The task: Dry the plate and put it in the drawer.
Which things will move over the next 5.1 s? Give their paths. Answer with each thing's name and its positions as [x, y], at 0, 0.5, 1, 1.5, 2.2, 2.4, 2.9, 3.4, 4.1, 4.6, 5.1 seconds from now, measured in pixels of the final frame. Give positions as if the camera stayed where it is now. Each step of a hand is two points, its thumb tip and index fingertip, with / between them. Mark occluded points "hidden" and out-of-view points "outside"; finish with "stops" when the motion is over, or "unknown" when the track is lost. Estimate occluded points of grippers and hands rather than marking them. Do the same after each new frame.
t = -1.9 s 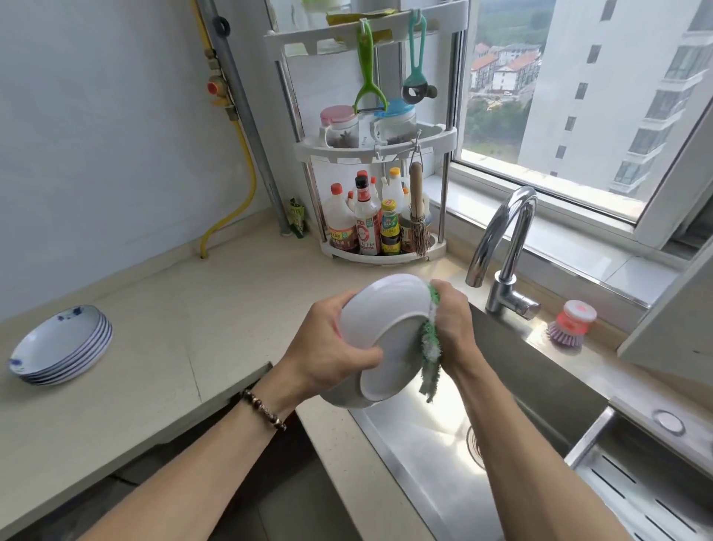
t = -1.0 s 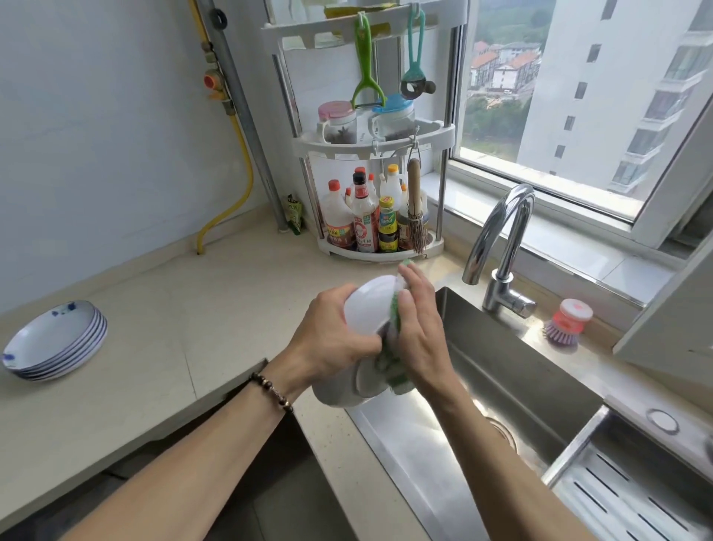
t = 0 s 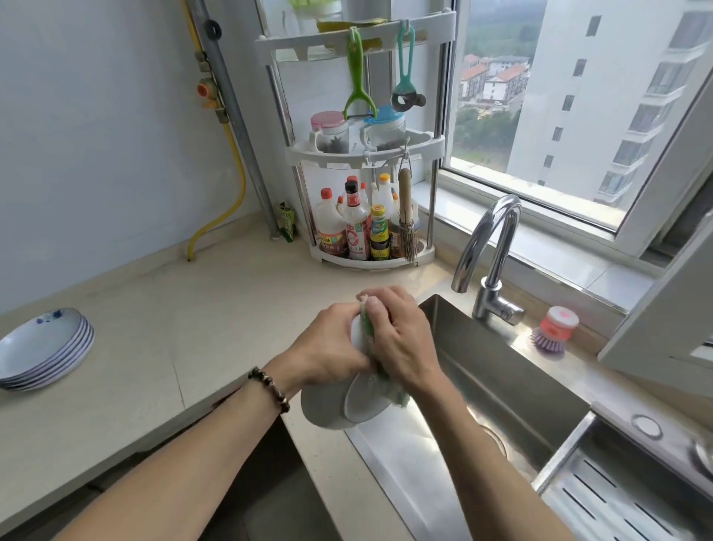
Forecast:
white plate with blue flowers: [351, 374] [363, 365] [363, 359] [350, 388] [345, 357] [330, 349] [318, 332] [265, 376] outside outside outside
green and white striped cloth: [379, 351] [400, 362] [401, 351] [385, 366] [369, 318] [362, 306] [367, 334] [324, 406] outside outside outside
left hand: [377, 370]/[382, 334] [381, 362]/[380, 324] [385, 361]/[380, 320] [377, 377]/[383, 339] [358, 343]/[340, 308] [342, 333]/[324, 305] [319, 325]/[298, 309] [259, 367]/[231, 344] outside outside outside
right hand: [374, 294]/[359, 308] [411, 301]/[393, 286] [411, 298]/[390, 291] [367, 304]/[359, 319] [365, 326]/[363, 280] [339, 343]/[343, 292] [330, 364]/[318, 310] [325, 350]/[335, 324] outside outside outside

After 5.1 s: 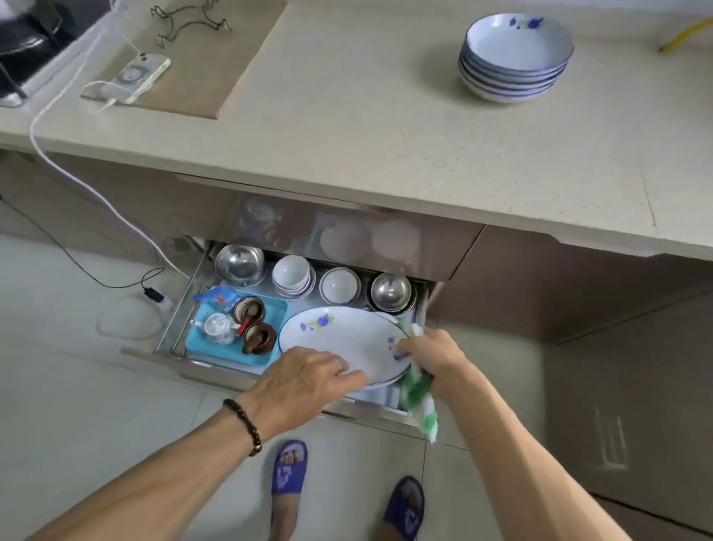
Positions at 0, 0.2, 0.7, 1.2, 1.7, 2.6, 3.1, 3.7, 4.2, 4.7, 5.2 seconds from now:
white plate with blue flowers: [343, 346] [325, 339] [297, 334] [305, 341] [315, 342] [313, 337] [313, 337] [313, 337] hidden hidden hidden
green and white striped cloth: [418, 390] [384, 396] [329, 383] [334, 386] [340, 392] [327, 384] [374, 327] outside outside outside outside
left hand: [316, 377]/[345, 379] [294, 351]/[305, 356] [274, 353]/[271, 338] [283, 360]/[284, 340] [293, 356]/[291, 339] [303, 358]/[300, 339] [357, 317]/[366, 313] outside outside outside outside
right hand: [395, 359]/[393, 351] [365, 366]/[364, 359] [315, 355]/[326, 352] [323, 366]/[325, 371] [330, 367]/[334, 371] [327, 362]/[335, 361] [376, 335]/[385, 319] outside outside outside outside

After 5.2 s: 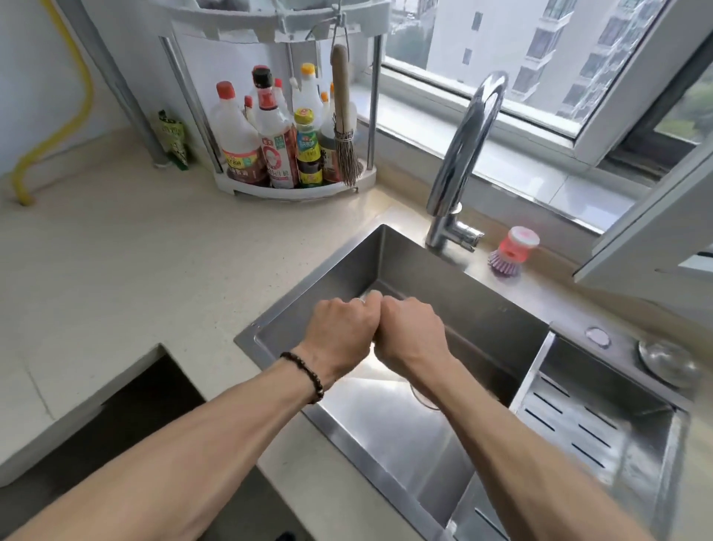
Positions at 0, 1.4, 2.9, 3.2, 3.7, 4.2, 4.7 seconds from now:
green and white striped cloth: [373, 318] [389, 296] [379, 304] [359, 307] [234, 285] outside outside
left hand: [354, 330]/[365, 320] [378, 292]/[376, 287] [372, 305]/[367, 306] [365, 331]/[353, 303] [221, 329]/[198, 290] outside outside
right hand: [387, 328]/[388, 325] [396, 310]/[394, 304] [396, 310]/[387, 301] [362, 329]/[354, 306] [256, 265]/[247, 280] outside outside

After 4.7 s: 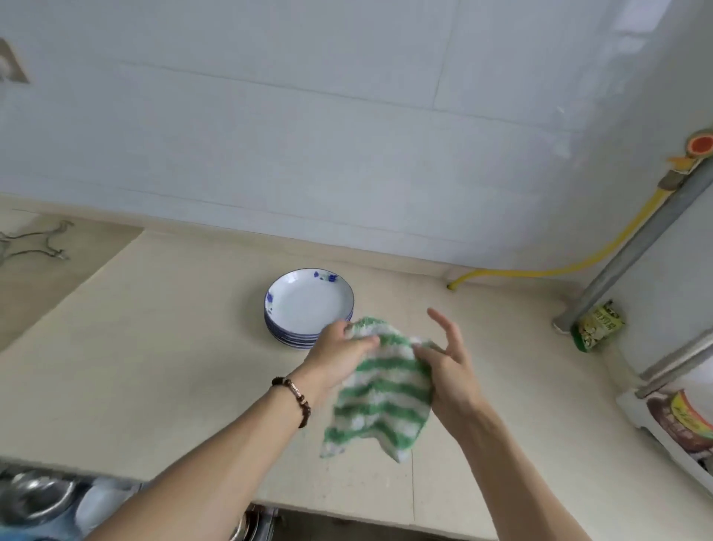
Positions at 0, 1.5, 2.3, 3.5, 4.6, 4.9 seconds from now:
green and white striped cloth: [379, 388] [383, 353] outside outside outside outside
white plate with blue flowers: [309, 301] [334, 293] outside outside outside outside
left hand: [376, 335]/[366, 334] [298, 304]/[283, 283] [648, 520]/[661, 509] outside outside outside
right hand: [412, 350]/[416, 315] [373, 310]/[379, 326] outside outside outside outside

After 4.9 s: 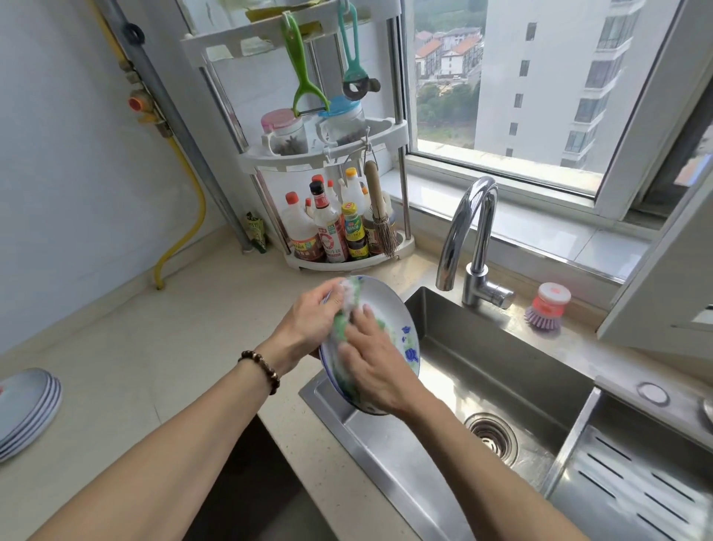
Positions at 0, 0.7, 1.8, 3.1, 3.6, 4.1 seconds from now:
green and white striped cloth: [350, 321] [379, 305] [366, 345] [353, 327] [359, 332] [343, 337]
white plate with blue flowers: [371, 344] [382, 348] [367, 319] [348, 310] [346, 315] [347, 316]
left hand: [341, 285]/[355, 282] [357, 285]/[370, 281] [318, 273]/[335, 286] [323, 305]/[309, 287] [303, 299]/[306, 277] [300, 290]/[315, 280]
right hand: [346, 336]/[337, 304] [359, 320]/[372, 285] [378, 404]/[359, 346] [364, 366]/[346, 348] [380, 371]/[350, 324] [344, 406]/[330, 342]

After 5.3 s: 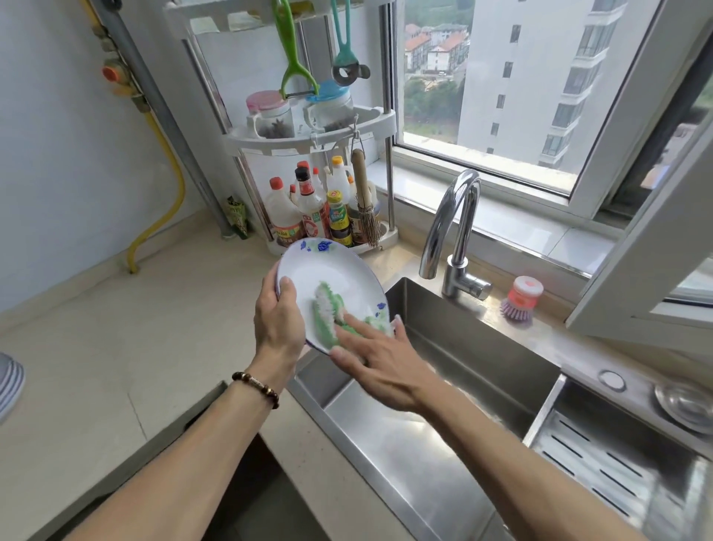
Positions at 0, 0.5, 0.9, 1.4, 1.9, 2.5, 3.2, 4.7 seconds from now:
green and white striped cloth: [339, 316] [343, 293] [348, 343] [363, 343] [361, 312] [334, 312] [323, 318] [340, 295]
white plate with blue flowers: [332, 299] [343, 346] [324, 326] [347, 337] [333, 364] [314, 352] [301, 345] [313, 322]
left hand: [284, 272]/[290, 254] [293, 296]/[315, 290] [271, 288]/[283, 283] [369, 370]/[354, 359] [352, 356]/[336, 331] [345, 339]/[329, 304] [334, 339]/[316, 306] [337, 326]/[322, 292]
right hand: [330, 344]/[326, 319] [330, 328]/[333, 292] [340, 384]/[341, 352] [390, 369]/[381, 362] [344, 324]/[348, 292] [336, 287]/[316, 276] [322, 280]/[298, 273] [336, 263]/[326, 244]

